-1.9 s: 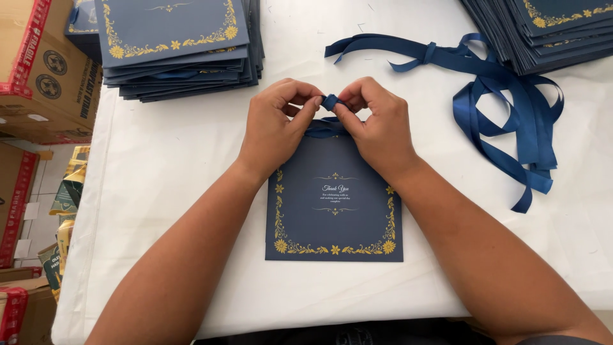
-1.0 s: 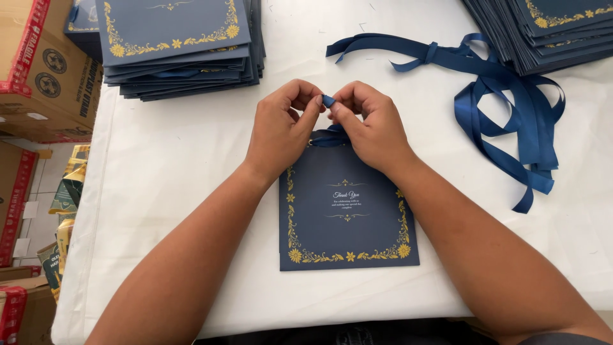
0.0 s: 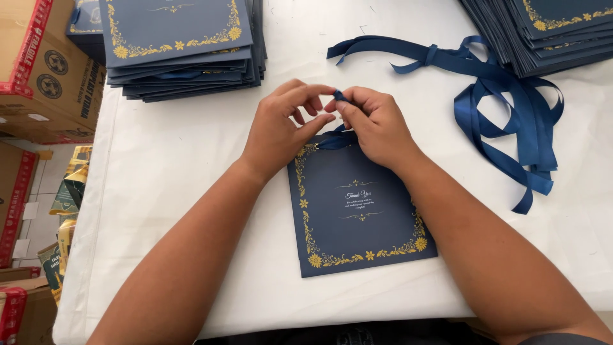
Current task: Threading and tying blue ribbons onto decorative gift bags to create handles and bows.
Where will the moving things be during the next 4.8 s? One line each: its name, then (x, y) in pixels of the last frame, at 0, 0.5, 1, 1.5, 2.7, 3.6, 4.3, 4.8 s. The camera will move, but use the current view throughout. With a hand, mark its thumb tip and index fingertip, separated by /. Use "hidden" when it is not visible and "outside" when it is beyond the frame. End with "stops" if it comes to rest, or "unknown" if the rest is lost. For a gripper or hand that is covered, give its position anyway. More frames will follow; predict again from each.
navy gift bag with gold floral border: (358, 201) (357, 202) (358, 205) (359, 207) (359, 207) (358, 207) (412, 209) (501, 309)
blue satin ribbon: (338, 120) (329, 124) (329, 124) (335, 126) (337, 132) (341, 126) (451, 105) (463, 318)
left hand: (331, 114)/(334, 88) (332, 119)/(333, 107) (327, 115)/(329, 106) (327, 112)/(327, 106) (328, 119)/(331, 111) (325, 113)/(323, 96) (355, 184)/(342, 182) outside
right hand: (340, 98)/(334, 114) (340, 108)/(338, 129) (336, 112)/(326, 116) (339, 105)/(335, 109) (338, 111)/(338, 123) (338, 110)/(338, 109) (523, 14)/(584, 17) outside/(419, 298)

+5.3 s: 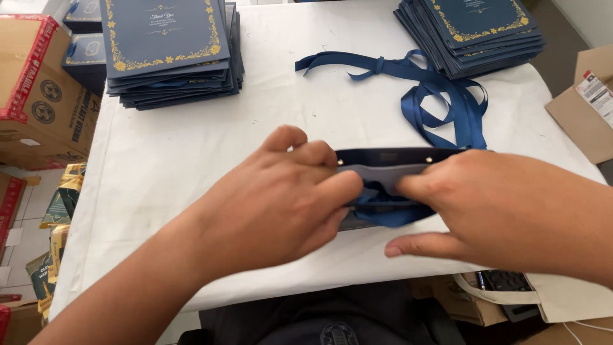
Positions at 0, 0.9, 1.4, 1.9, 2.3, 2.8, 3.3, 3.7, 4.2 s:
navy gift bag with gold floral border: (388, 184) (379, 137) (331, 171) (322, 178) stops
blue satin ribbon: hidden hidden hidden hidden (402, 70) (405, 60) (318, 146) (393, 130) (407, 129)
left hand: (342, 209)/(327, 204) (301, 118)/(288, 122) (229, 67)/(233, 53) (328, 183)/(340, 141) (325, 181)/(336, 142) (324, 179)/(335, 141) (324, 153)/(317, 89) (312, 155)/(293, 159) (324, 153)/(313, 160)
right hand: (389, 259)/(432, 217) (551, 196)/(474, 125) (319, 254)/(323, 174) (385, 71)/(398, 56) (389, 71)/(395, 70) (405, 39)/(416, 60) (312, 150)/(316, 153) (427, 130)/(434, 144) (333, 138)/(323, 106)

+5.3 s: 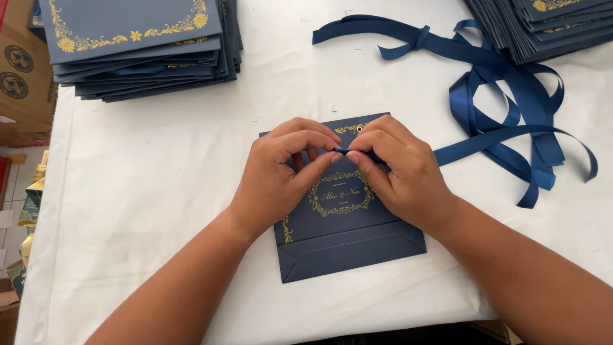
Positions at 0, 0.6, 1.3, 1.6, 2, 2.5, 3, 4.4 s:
navy gift bag with gold floral border: (342, 196) (342, 196) (342, 196) (342, 196) (342, 196) (342, 196) (342, 196) (340, 249)
left hand: (338, 155)/(336, 157) (337, 156)/(339, 152) (339, 163)/(339, 159) (337, 164)/(341, 161) (333, 171)/(345, 172) (341, 164)/(342, 155) (341, 158)/(343, 159) (321, 176)/(322, 172)
right hand: (352, 151)/(351, 153) (351, 155)/(354, 159) (354, 156)/(352, 157) (355, 158)/(342, 160) (359, 147)/(341, 157) (352, 156)/(349, 159) (351, 159)/(348, 156) (348, 167)/(346, 167)

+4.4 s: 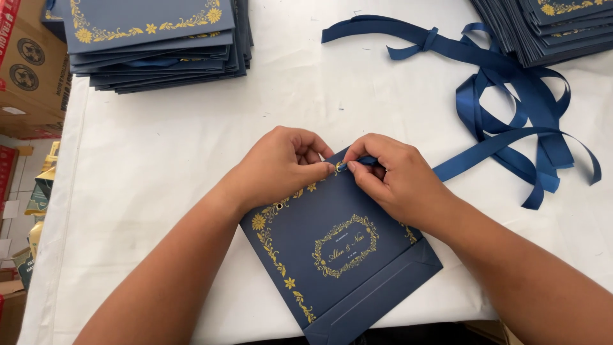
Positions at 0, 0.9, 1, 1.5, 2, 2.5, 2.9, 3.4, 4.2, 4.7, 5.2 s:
navy gift bag with gold floral border: (343, 245) (345, 248) (345, 248) (347, 247) (348, 246) (347, 246) (344, 246) (346, 247) (345, 254) (344, 252) (351, 259)
blue satin ribbon: (465, 160) (460, 163) (460, 163) (461, 160) (462, 158) (457, 167) (442, 157) (447, 156) (381, 175) (406, 168) (331, 110)
left hand: (326, 172)/(327, 169) (331, 174)/(340, 169) (330, 174)/(339, 167) (332, 170)/(342, 164) (341, 170)/(343, 161) (330, 156)/(332, 145) (288, 103)/(283, 70) (315, 161)/(332, 157) (344, 155)/(344, 140) (369, 187)/(372, 161) (354, 173)/(358, 148)
right hand: (353, 164)/(351, 165) (347, 165)/(354, 169) (345, 169)/(353, 174) (351, 170)/(357, 172) (351, 170)/(357, 174) (343, 177)/(352, 169) (349, 179)/(340, 141) (361, 169)/(334, 152) (389, 144)/(371, 138) (413, 163)/(399, 158) (349, 172)/(325, 139)

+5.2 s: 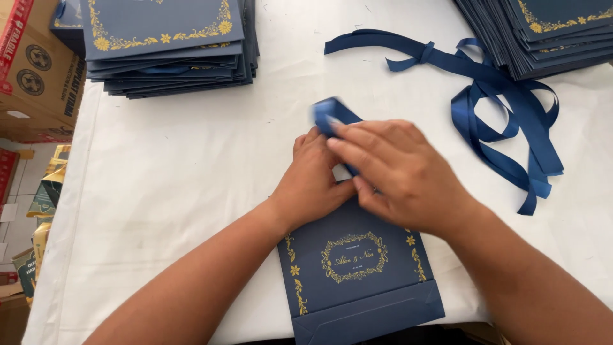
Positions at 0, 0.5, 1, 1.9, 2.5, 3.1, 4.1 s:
navy gift bag with gold floral border: (355, 259) (360, 263) (360, 262) (373, 249) (391, 230) stops
blue satin ribbon: (337, 117) (348, 130) (344, 141) (314, 111) (370, 122) (374, 155) (376, 133)
left hand: (357, 177)/(362, 154) (356, 147)/(359, 138) (336, 115)/(324, 146) (215, 70)/(259, 60) (335, 124)/(342, 109) (354, 141)/(356, 149) (357, 150)/(358, 147)
right hand: (353, 175)/(332, 144) (349, 159)/(367, 159) (363, 146)/(348, 167) (366, 136)/(366, 154) (434, 103)/(422, 85) (358, 164)/(370, 143) (368, 153)/(368, 147)

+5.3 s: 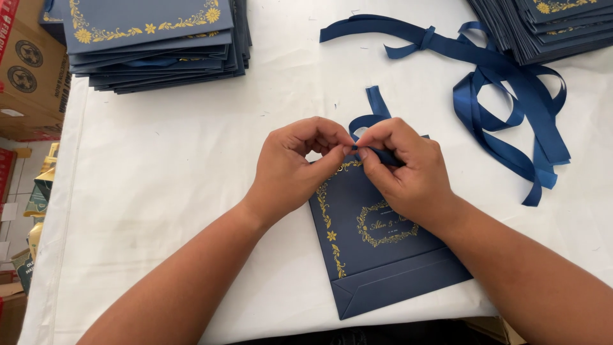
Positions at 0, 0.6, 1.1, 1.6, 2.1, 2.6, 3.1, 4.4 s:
navy gift bag with gold floral border: (389, 226) (389, 226) (389, 226) (390, 228) (387, 219) (389, 215) (388, 211) (388, 227)
blue satin ribbon: (369, 123) (368, 123) (368, 124) (388, 116) (393, 109) (382, 106) (407, 93) (378, 144)
left hand: (350, 146)/(354, 141) (337, 152)/(349, 149) (347, 153)/(348, 150) (343, 162)/(339, 142) (332, 160)/(328, 160) (338, 164)/(337, 166) (328, 150)/(344, 159) (306, 162)/(284, 173)
right hand: (363, 146)/(359, 143) (362, 142)/(352, 151) (361, 147)/(357, 141) (365, 146)/(362, 142) (365, 145)/(363, 147) (352, 163)/(362, 170) (356, 165)/(363, 165) (374, 133)/(384, 134)

